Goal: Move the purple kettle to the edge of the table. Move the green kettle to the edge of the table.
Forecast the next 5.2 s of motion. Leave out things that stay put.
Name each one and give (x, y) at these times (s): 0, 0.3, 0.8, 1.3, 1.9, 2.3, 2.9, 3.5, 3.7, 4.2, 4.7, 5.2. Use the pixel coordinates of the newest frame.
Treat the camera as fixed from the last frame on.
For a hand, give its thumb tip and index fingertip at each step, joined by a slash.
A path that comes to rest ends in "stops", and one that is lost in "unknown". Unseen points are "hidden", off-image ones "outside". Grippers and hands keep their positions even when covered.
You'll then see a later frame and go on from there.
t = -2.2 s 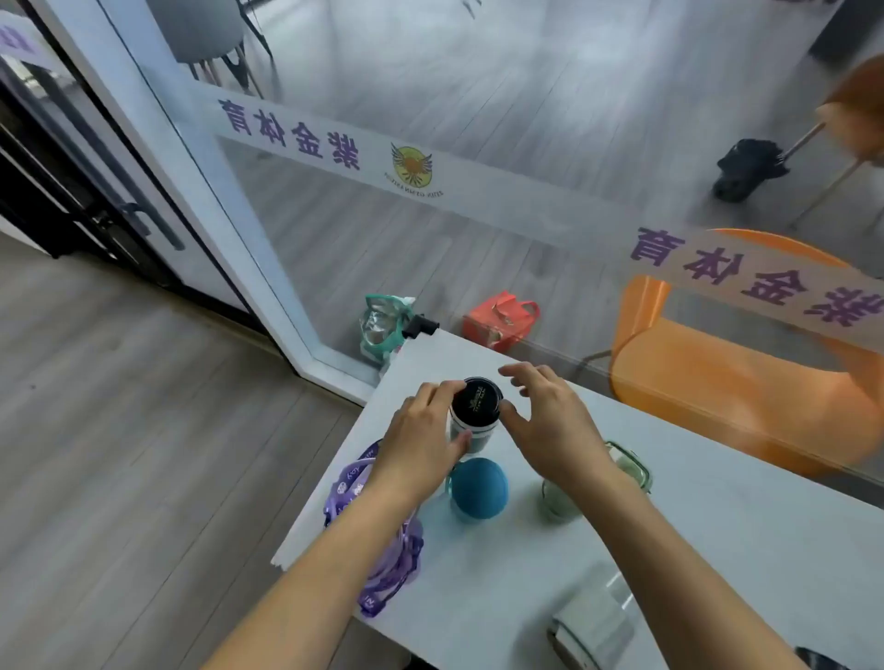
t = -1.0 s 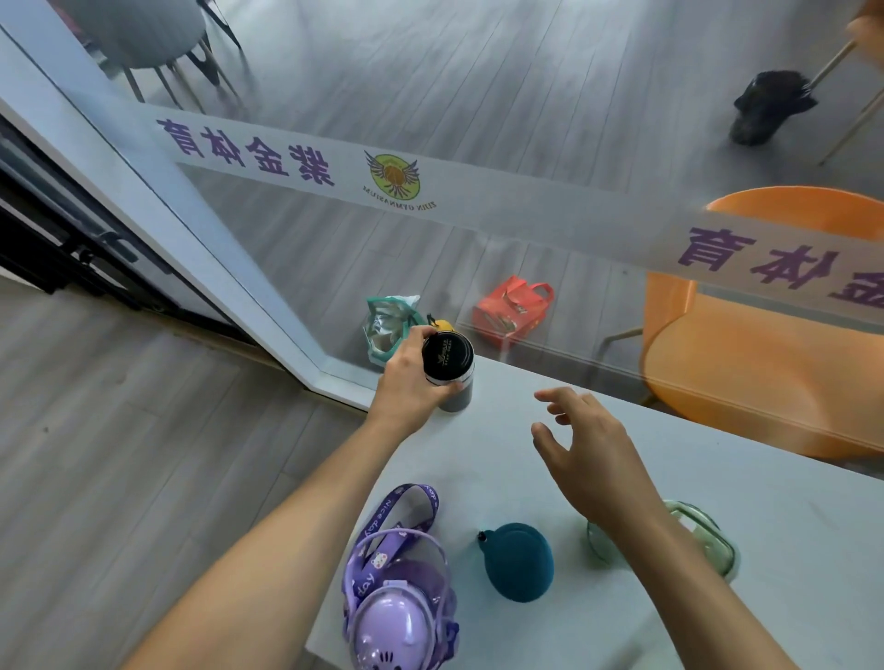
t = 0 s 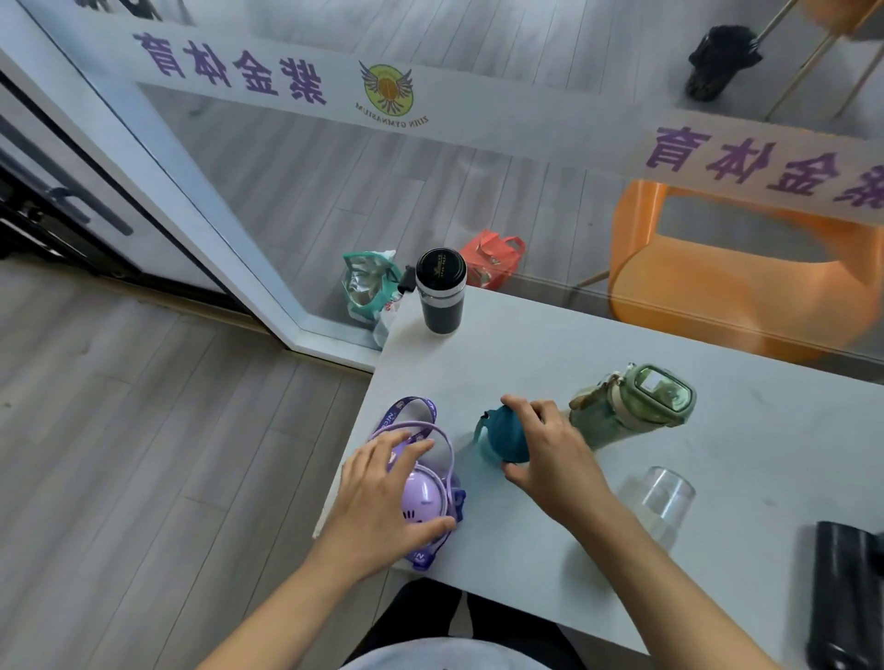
purple kettle bottle with strap: (418, 492) (420, 501) (454, 444) (488, 396) (494, 370) (542, 341) (515, 324) (521, 323) (527, 322) stops
green kettle bottle: (628, 406) (628, 406) (628, 406) (628, 406) (628, 406) (628, 406) (628, 406) (628, 406) (628, 406) (628, 406) (636, 414) (661, 388)
teal-blue water cup: (506, 434) (539, 449) (552, 466) stops
left hand: (451, 521)/(432, 442) (432, 564)/(435, 453) (474, 482)/(463, 402) (450, 400)/(443, 360) (428, 396)/(438, 387) (501, 325)/(507, 312) (505, 290)/(492, 266) (480, 367)/(489, 339) (480, 378)/(495, 354) (497, 454)/(520, 405) (553, 459)/(563, 398) (627, 397)/(642, 363)
right hand: (505, 469)/(506, 403) (533, 484)/(546, 421) (498, 471)/(507, 396) (492, 412)/(499, 342) (494, 371)/(514, 323) (538, 335)/(572, 296) (511, 313)/(549, 275) (524, 320)/(550, 280) (528, 322)/(561, 272) (643, 342)/(662, 317) (628, 434)/(671, 381) (660, 401)/(687, 366)

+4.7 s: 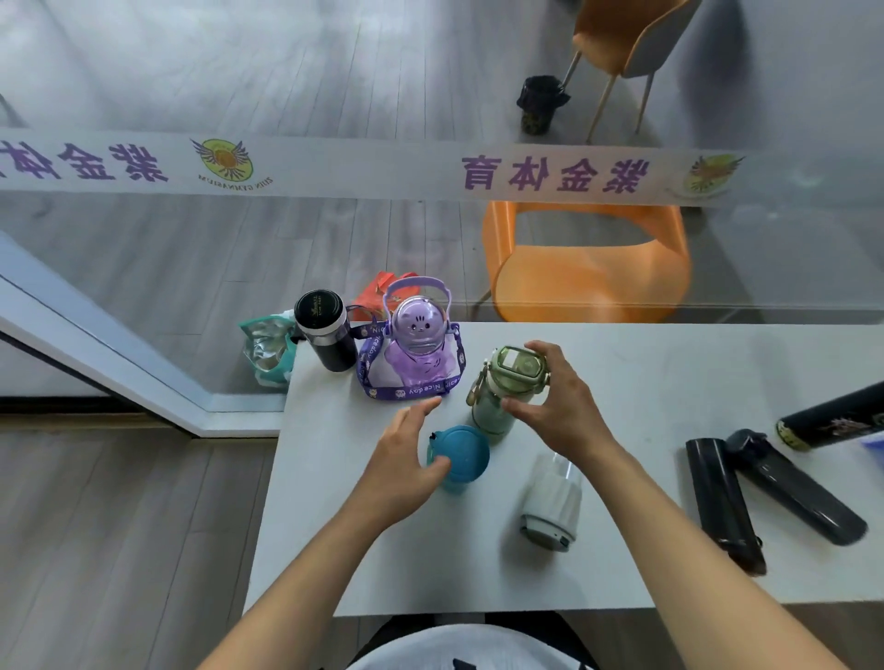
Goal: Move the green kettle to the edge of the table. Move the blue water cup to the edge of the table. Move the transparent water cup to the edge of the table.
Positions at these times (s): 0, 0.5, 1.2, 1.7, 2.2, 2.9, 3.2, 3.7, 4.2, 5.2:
green kettle bottle: (506, 390) (526, 363) (513, 314) (508, 317) stops
teal-blue water cup: (459, 456) (459, 456) (459, 456) (459, 456) (459, 456) (512, 416) (570, 367) (572, 326) stops
transparent cup with grey lid: (554, 500) (554, 500) (554, 500) (554, 500) (554, 500) (554, 500) (554, 500) (554, 500) (554, 500) (566, 482)
left hand: (446, 448)/(444, 393) (497, 378)/(504, 347) (498, 343)/(500, 315) (500, 347)/(498, 315) (431, 465)/(426, 429) (499, 441)/(495, 406) (565, 387)/(559, 359) (572, 343)/(559, 321) (560, 371)/(547, 350) (539, 497)/(552, 487)
right hand: (504, 409)/(525, 355) (525, 375)/(539, 341) (520, 330)/(523, 287) (521, 331)/(521, 287) (495, 451)/(485, 410) (533, 446)/(530, 405) (590, 388)/(589, 357) (596, 340)/(591, 311) (609, 352)/(603, 330) (604, 553)/(576, 489)

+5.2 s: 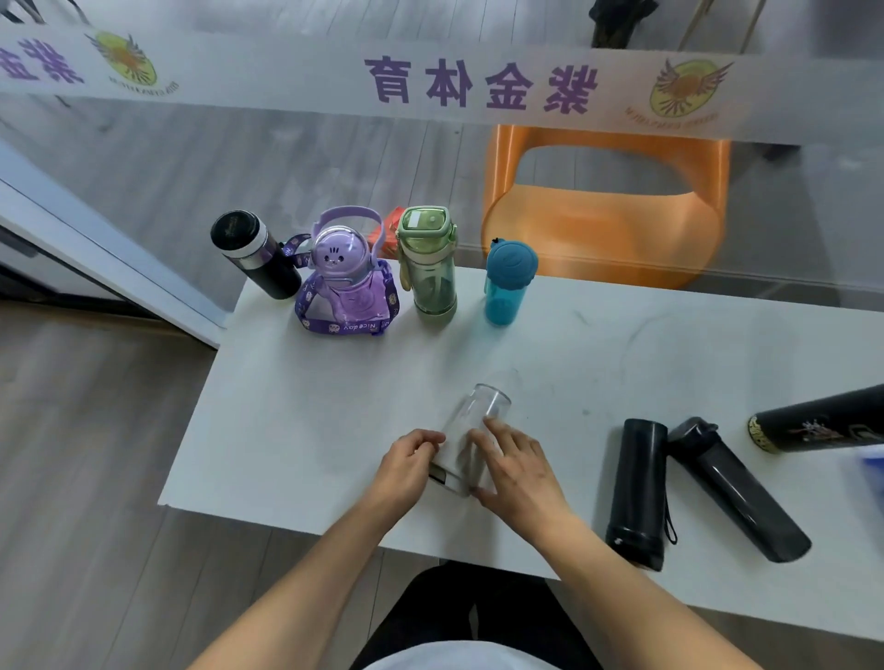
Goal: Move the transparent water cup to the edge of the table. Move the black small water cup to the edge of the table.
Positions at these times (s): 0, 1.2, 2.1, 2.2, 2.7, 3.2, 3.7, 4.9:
transparent cup with grey lid: (468, 439) (521, 420) (586, 289) stops
small black water cup: (638, 492) (638, 492) (638, 492) (638, 492) (638, 492) (644, 490) (658, 465) (695, 305)
left hand: (424, 448)/(445, 441) (486, 440)/(502, 419) (572, 310)/(568, 285) (573, 311)/(567, 284) (580, 417)/(586, 397) (611, 520)/(622, 493) (612, 451)/(638, 449) (675, 335)/(670, 300)
right hand: (483, 514)/(472, 447) (520, 457)/(546, 415) (601, 307)/(613, 281) (601, 307)/(613, 281) (644, 388)/(641, 363) (659, 517)/(667, 481) (710, 455)/(673, 457) (744, 300)/(711, 297)

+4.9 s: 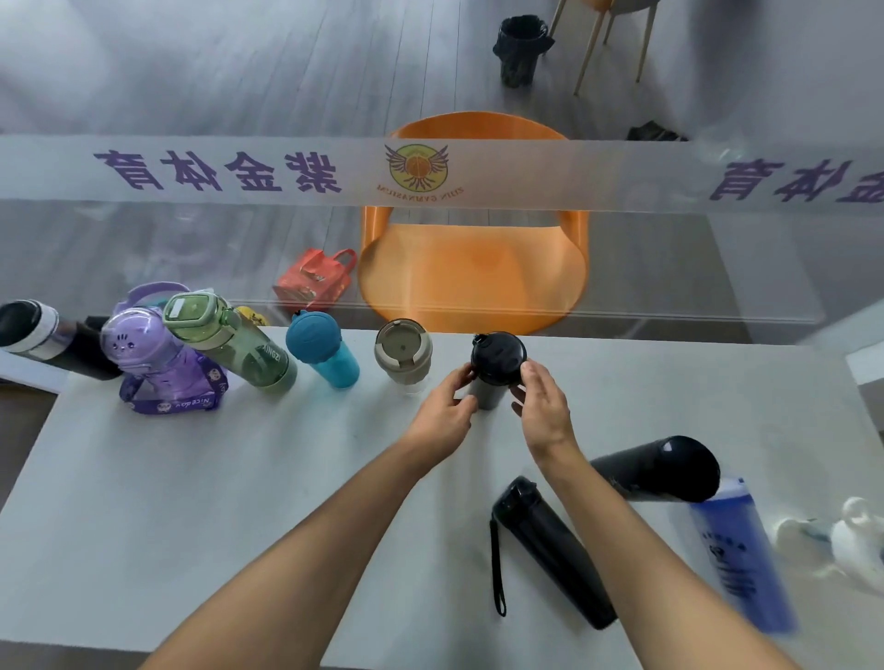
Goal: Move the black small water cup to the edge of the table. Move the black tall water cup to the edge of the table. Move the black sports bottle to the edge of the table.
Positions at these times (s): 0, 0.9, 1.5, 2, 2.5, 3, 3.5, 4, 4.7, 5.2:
tall black cup with gold print: (656, 471) (656, 471) (656, 471) (642, 438) (616, 359) stops
black sports bottle with wrist strap: (555, 553) (555, 553) (555, 553) (555, 553) (555, 553) (555, 553) (555, 550) (590, 536) (594, 503) (581, 489)
left hand: (470, 402)/(473, 363) (467, 482)/(490, 463) (570, 526)/(589, 495) (624, 492)/(620, 438) (602, 408)/(592, 362) (564, 438)/(551, 399) (532, 566)/(519, 537) (563, 575)/(579, 526) (577, 561)/(576, 527) (562, 504)/(563, 478)
right hand: (525, 364)/(507, 359) (528, 468)/(520, 454) (671, 520)/(669, 500) (654, 467)/(646, 444) (630, 378)/(622, 361) (633, 423)/(623, 405) (573, 547)/(557, 524) (628, 554)/(619, 531) (613, 535)/(605, 521) (610, 490)/(602, 482)

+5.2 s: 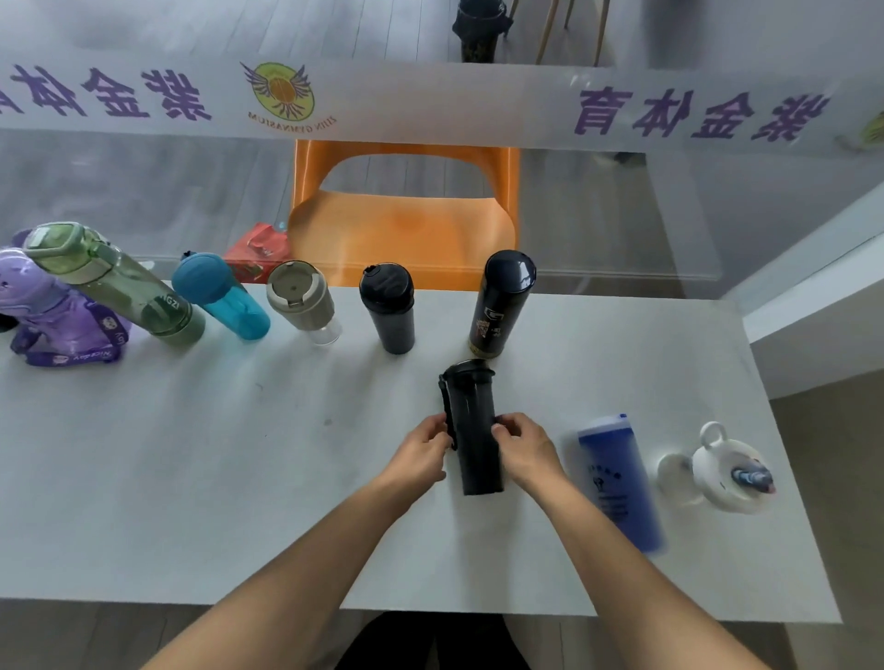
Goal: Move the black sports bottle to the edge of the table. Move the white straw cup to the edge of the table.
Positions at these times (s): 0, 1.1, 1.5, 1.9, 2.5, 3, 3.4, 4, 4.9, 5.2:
black sports bottle with wrist strap: (472, 427) (478, 434) (524, 406) (591, 329) (602, 315) stops
white straw cup: (718, 472) (718, 472) (718, 472) (718, 472) (718, 472) (718, 472) (730, 475) (719, 384) (700, 322) (700, 322)
left hand: (444, 436)/(452, 414) (457, 440)/(457, 427) (501, 406)/(513, 398) (569, 332)/(571, 322) (583, 319)/(579, 306) (587, 437)/(590, 428) (687, 480)/(681, 461) (702, 405)/(692, 381) (659, 363)/(648, 345) (594, 447)/(570, 434)
right hand: (497, 426)/(496, 422) (514, 431)/(501, 428) (559, 404)/(549, 398) (623, 323)/(609, 324) (638, 304)/(620, 311) (730, 385)/(714, 374) (771, 490)/(768, 487) (733, 390)/(723, 392) (709, 348)/(700, 354) (651, 447)/(639, 443)

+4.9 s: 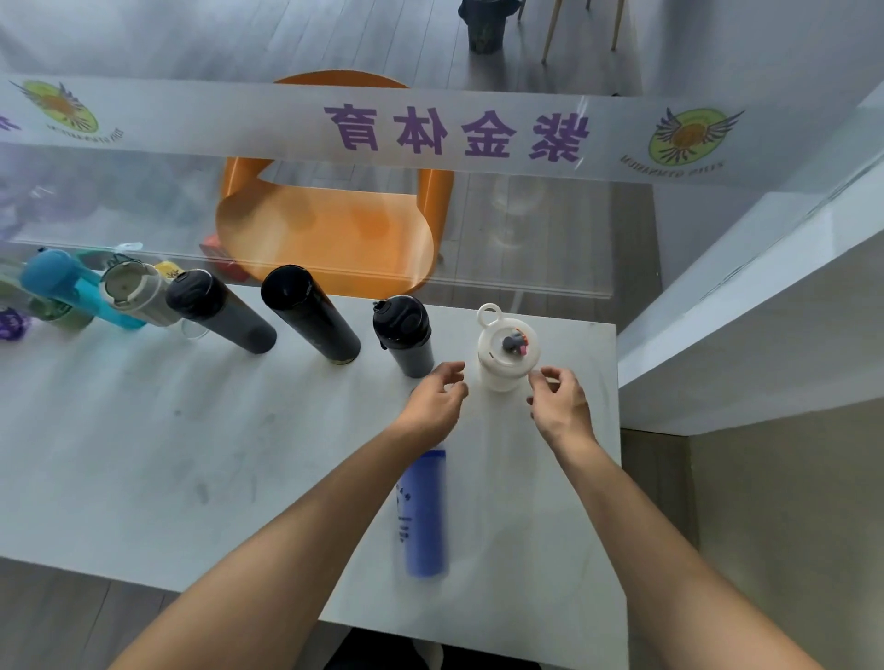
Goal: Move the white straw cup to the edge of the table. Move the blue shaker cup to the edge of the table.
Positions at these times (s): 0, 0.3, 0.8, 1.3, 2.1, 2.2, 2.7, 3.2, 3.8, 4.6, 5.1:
white straw cup: (507, 352) (507, 352) (507, 352) (507, 352) (507, 352) (507, 352) (437, 307) (473, 328) (496, 337) (500, 345) (500, 345)
blue shaker cup: (423, 511) (423, 511) (456, 506) (587, 394) (607, 356) (607, 356) (602, 354) (598, 353) (599, 355) (600, 346) (599, 331)
left hand: (455, 388)/(461, 368) (388, 466)/(382, 449) (434, 493)/(446, 468) (553, 416)/(560, 379) (564, 376)/(564, 340) (549, 369)/(545, 326) (501, 345)/(483, 306) (479, 378)/(469, 316) (506, 379)/(469, 331) (472, 398)/(461, 359) (403, 344)/(411, 292)
right hand: (529, 376)/(533, 380) (458, 472)/(462, 466) (494, 488)/(490, 477) (613, 416)/(606, 394) (653, 352)/(651, 336) (617, 347)/(645, 323) (574, 369)/(624, 325) (570, 365)/(621, 326) (572, 367)/(625, 323) (574, 359)/(626, 311) (573, 345)/(625, 298)

